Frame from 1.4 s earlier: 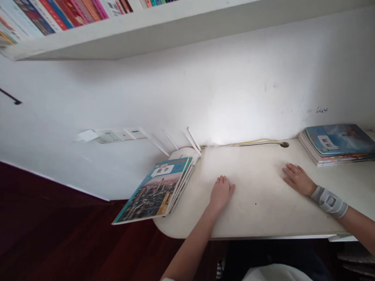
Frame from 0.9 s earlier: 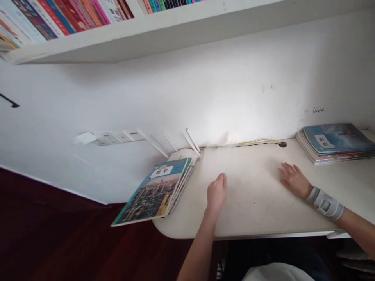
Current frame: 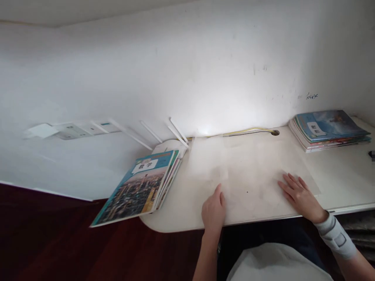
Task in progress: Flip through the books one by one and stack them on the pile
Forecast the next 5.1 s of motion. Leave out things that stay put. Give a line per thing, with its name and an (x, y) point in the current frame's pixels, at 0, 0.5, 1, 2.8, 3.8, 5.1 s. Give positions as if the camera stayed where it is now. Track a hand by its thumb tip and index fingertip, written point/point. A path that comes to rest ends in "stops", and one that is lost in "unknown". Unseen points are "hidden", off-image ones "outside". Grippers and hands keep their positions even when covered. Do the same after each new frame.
blue math textbook with cityscape cover: (137, 188) (137, 188) (140, 187) (238, 172) (238, 172) (251, 171)
left hand: (220, 195)/(219, 186) (184, 185)/(176, 178) (166, 192)/(154, 187) (216, 181)/(217, 179) (222, 185)/(217, 181) (286, 186)/(290, 179)
right hand: (286, 192)/(278, 183) (295, 187)/(293, 174) (297, 187)/(297, 173) (295, 184)/(294, 175) (296, 185)/(295, 175) (304, 178)/(296, 171)

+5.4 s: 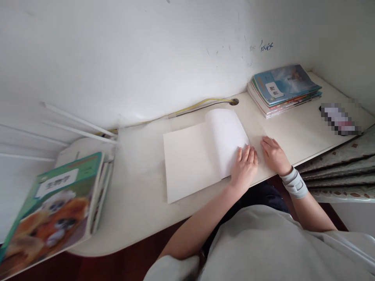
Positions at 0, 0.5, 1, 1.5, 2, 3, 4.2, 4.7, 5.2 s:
blue math textbook with cityscape cover: (208, 155) (210, 155) (210, 154) (210, 154) (210, 154) (213, 156) (216, 154) (220, 154) (220, 154)
left hand: (254, 161)/(257, 152) (251, 161)/(253, 152) (241, 164)/(246, 156) (243, 162)/(245, 157) (240, 166)/(247, 159) (241, 167)/(249, 157) (239, 164)/(247, 157) (244, 165)/(251, 157) (235, 167)/(242, 156)
right hand: (264, 147)/(258, 143) (257, 153)/(253, 145) (259, 154)/(251, 147) (258, 153)/(252, 146) (257, 153)/(252, 148) (237, 132)/(238, 121) (250, 144)/(252, 129) (250, 145)/(252, 129) (251, 143)/(254, 127)

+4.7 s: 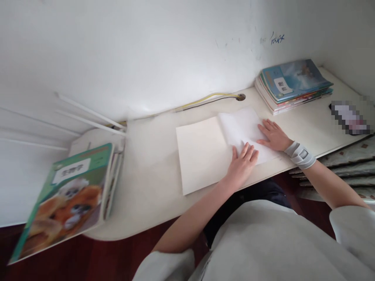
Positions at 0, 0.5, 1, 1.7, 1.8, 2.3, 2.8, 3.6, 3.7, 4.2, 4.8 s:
blue math textbook with cityscape cover: (226, 149) (226, 149) (227, 145) (229, 144) (232, 144) (238, 142) (239, 143) (238, 142) (239, 143) (226, 150) (229, 149)
left hand: (250, 161)/(257, 153) (241, 163)/(248, 152) (243, 165)/(243, 148) (189, 164)/(175, 151) (190, 164)/(179, 152) (195, 163)/(200, 157) (195, 154)/(199, 153) (207, 171)/(211, 160) (211, 176)/(214, 163) (197, 189)/(204, 177) (198, 191)/(202, 172)
right hand: (256, 141)/(258, 125) (257, 139)/(260, 124) (257, 139)/(261, 123) (245, 152)/(244, 134) (247, 151)/(247, 133) (252, 149)/(252, 133) (251, 149)/(252, 133) (252, 150)/(252, 133) (252, 150)/(252, 133) (243, 157)/(243, 139) (245, 155)/(247, 135)

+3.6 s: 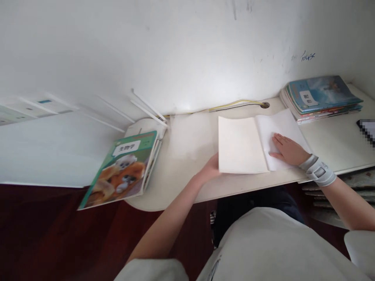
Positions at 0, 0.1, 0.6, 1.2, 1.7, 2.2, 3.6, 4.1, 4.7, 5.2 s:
blue math textbook with cityscape cover: (260, 144) (260, 145) (247, 150) (250, 149) (252, 150) (248, 152) (251, 149) (255, 149) (266, 135) (279, 141)
left hand: (230, 166)/(233, 157) (232, 172)/(235, 161) (217, 181)/(224, 172) (218, 183)/(223, 167) (222, 181)/(226, 166) (219, 171)/(227, 159) (220, 165)/(227, 152) (222, 165)/(226, 151) (265, 154)/(258, 124) (262, 157)/(253, 143)
right hand: (271, 154)/(272, 139) (271, 154)/(272, 138) (262, 159)/(264, 143) (264, 157)/(268, 140) (260, 156)/(262, 138) (234, 146)/(236, 131) (249, 177)/(252, 158) (258, 171)/(260, 154) (288, 145)/(272, 141) (295, 140)/(297, 141)

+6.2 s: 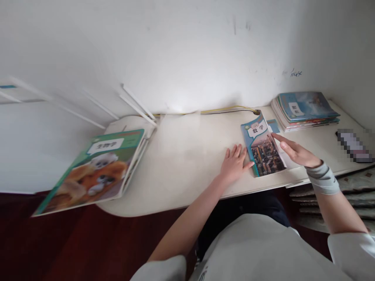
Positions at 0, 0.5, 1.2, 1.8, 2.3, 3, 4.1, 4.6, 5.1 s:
blue math textbook with cityscape cover: (267, 146) (260, 147) (257, 149) (256, 151) (257, 151) (258, 151) (255, 151) (253, 152) (252, 152)
clear plastic book cover: (224, 151) (224, 151) (205, 154) (206, 155) (206, 155) (208, 155) stops
left hand: (253, 163)/(246, 149) (226, 166)/(221, 153) (216, 165)/(216, 151) (227, 168)/(228, 159) (229, 168)/(228, 157) (221, 168)/(222, 158) (224, 170)/(226, 160) (223, 174)/(227, 161) (229, 172)/(230, 162)
right hand: (276, 147)/(269, 135) (234, 162)/(232, 147) (232, 164)/(230, 150) (230, 143)/(229, 131) (230, 140)/(231, 131) (228, 144)/(229, 137) (241, 175)/(232, 176) (236, 178)/(227, 178) (241, 137)/(238, 129)

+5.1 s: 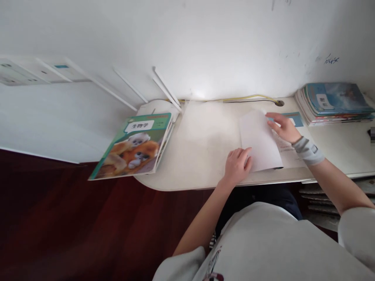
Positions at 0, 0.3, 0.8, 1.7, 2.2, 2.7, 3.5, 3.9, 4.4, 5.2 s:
left hand: (251, 159)/(252, 150) (272, 168)/(277, 158) (262, 168)/(267, 157) (274, 169)/(278, 159) (267, 168)/(271, 159) (268, 169)/(272, 158) (268, 169)/(273, 159) (268, 171)/(269, 161) (224, 161)/(211, 146) unknown
right hand: (266, 125)/(262, 118) (257, 123)/(261, 111) (254, 130)/(256, 116) (257, 130)/(255, 120) (256, 130)/(254, 117) (256, 131)/(253, 118) (253, 132)/(253, 121) (251, 135)/(252, 124) (253, 132)/(255, 123) (271, 157)/(268, 143)

